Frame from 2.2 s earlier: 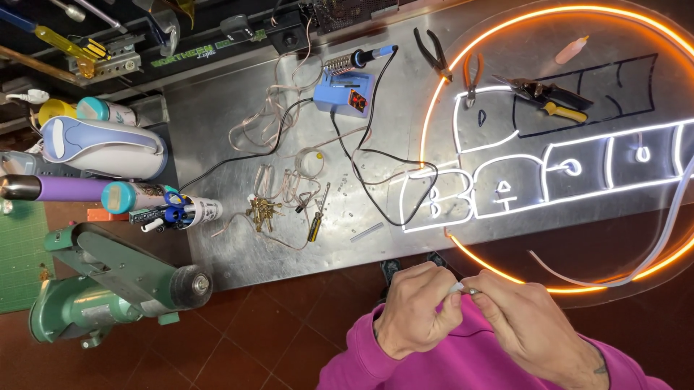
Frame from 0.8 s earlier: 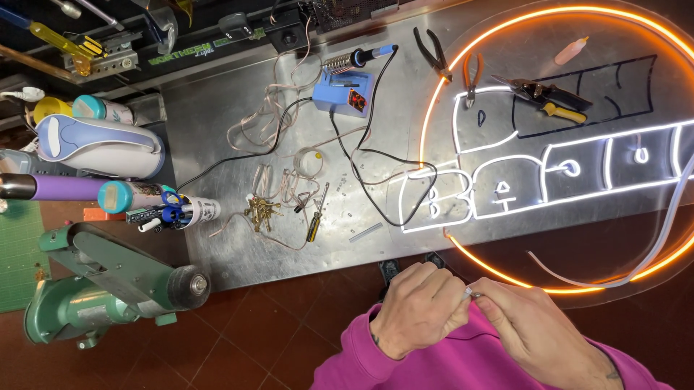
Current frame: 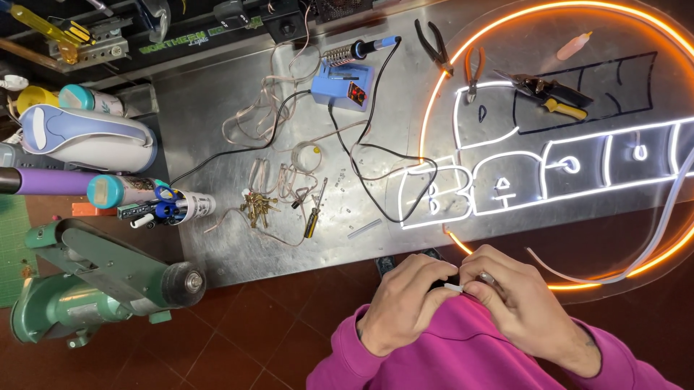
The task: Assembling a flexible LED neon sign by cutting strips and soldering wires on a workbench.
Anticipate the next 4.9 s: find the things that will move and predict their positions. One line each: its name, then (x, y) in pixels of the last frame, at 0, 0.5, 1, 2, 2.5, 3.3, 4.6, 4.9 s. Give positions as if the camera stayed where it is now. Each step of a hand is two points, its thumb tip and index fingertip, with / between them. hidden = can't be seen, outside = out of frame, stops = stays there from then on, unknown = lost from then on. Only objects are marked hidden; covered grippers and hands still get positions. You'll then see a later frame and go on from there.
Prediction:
small white LED strip piece: (453, 288) (448, 278) (444, 267) (451, 273) (452, 275) (457, 282) stops
silver metal craft knife: (486, 277) (475, 274) (473, 281) (468, 277) (468, 280) (466, 287) hidden hidden
left hand: (452, 291)/(453, 273) (453, 300)/(461, 293) (444, 273)/(445, 262) (451, 276)/(452, 267) (452, 280)/(453, 269) (461, 291)/(456, 276) stops
right hand: (469, 288)/(462, 288) (457, 293)/(466, 302) (480, 284)/(469, 288) (476, 287)/(465, 280) (477, 290)/(464, 277) (470, 296)/(460, 276) stops

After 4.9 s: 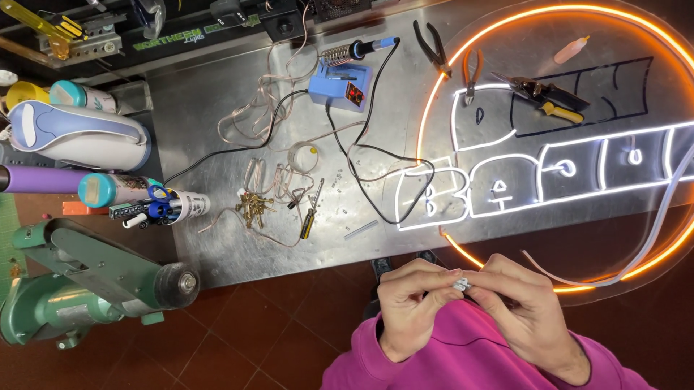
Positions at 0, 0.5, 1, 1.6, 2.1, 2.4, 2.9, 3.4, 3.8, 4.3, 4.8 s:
small white LED strip piece: (461, 284) (459, 283) (414, 290) (383, 284) (382, 285) (350, 271) (343, 257) (389, 265) (387, 265) (380, 260) hidden
silver metal craft knife: hidden hidden hidden hidden (436, 263) (387, 210) (391, 244) (401, 265) (418, 247) (407, 276) (412, 287)
left hand: (465, 294)/(459, 277) (463, 294)/(457, 277) (414, 297)/(412, 284) (371, 281)/(370, 275) (382, 291)/(380, 289) (350, 278)/(346, 275) (343, 264)/(341, 258) (386, 270)/(385, 270) (382, 271)/(382, 271) (378, 264)/(377, 262) (378, 250)/(380, 250)
right hand: (471, 296)/(456, 281) (467, 294)/(455, 280) (428, 291)/(413, 287) (392, 284)/(378, 269) (407, 258)/(397, 252) (355, 214)/(342, 202) (351, 257)/(354, 259) (402, 266)/(401, 263) (424, 245)/(425, 243) (414, 280)/(422, 285) (409, 297)/(413, 294)

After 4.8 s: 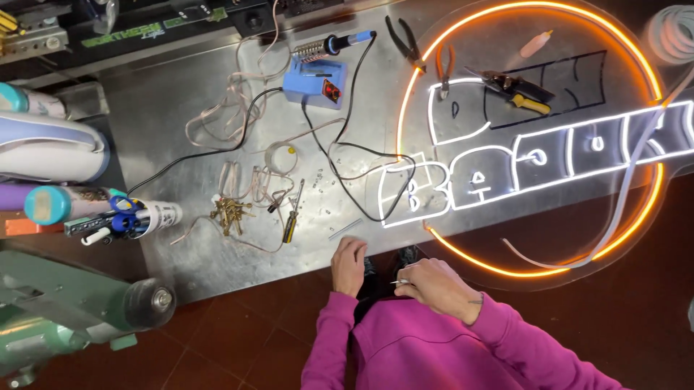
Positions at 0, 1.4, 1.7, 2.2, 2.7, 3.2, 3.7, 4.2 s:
silver metal craft knife: (400, 282) (336, 212) (343, 224) (327, 212) stops
left hand: (364, 248)/(366, 247) (332, 228)/(333, 224) (343, 242)/(342, 237) (331, 239)/(330, 235) (336, 245)/(334, 239) (334, 248)/(329, 242) (346, 256)/(346, 250) (333, 261)/(333, 262)
right hand: (401, 293)/(405, 290) (332, 215)/(329, 215) (338, 236)/(335, 217) (384, 191)/(373, 178) (418, 91)/(418, 85) (416, 88)/(414, 77) (353, 253)/(355, 248) (345, 260)/(344, 256)

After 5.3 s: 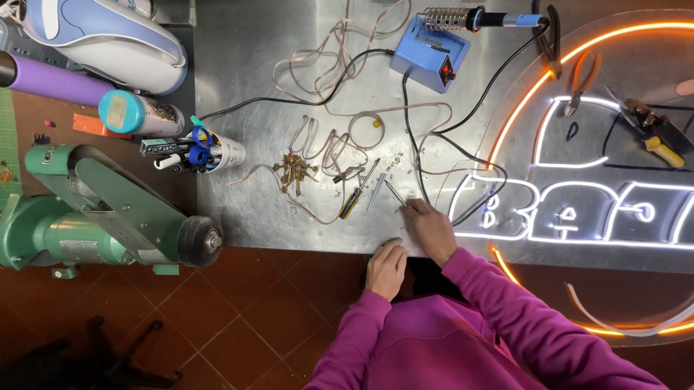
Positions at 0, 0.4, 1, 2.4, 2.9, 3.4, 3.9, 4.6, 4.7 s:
blue and black soldering iron: (478, 18) (478, 18) hidden (465, 250) (464, 252) stops
right hand: (408, 218)/(401, 211) (456, 180)/(454, 175) (525, 27)/(538, 26) (487, 250)/(476, 251) (484, 250)/(473, 251) stops

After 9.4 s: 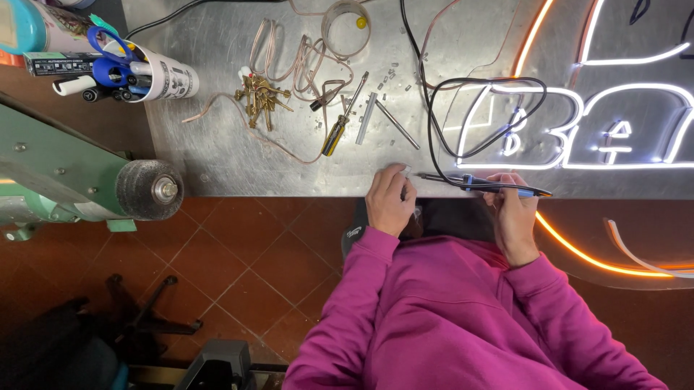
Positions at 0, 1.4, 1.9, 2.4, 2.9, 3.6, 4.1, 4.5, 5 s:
blue and black soldering iron: (478, 184) (479, 184) (481, 192) (473, 189) (473, 188) (476, 187) (473, 188) (494, 185) (566, 169)
right hand: (505, 175)/(491, 177) (501, 182)/(492, 177) (500, 194)/(492, 187) (494, 189)/(483, 183) (495, 189)/(484, 183) (499, 186)/(487, 181) (495, 187)/(483, 182) (525, 180)/(508, 180) (591, 192)/(589, 172)

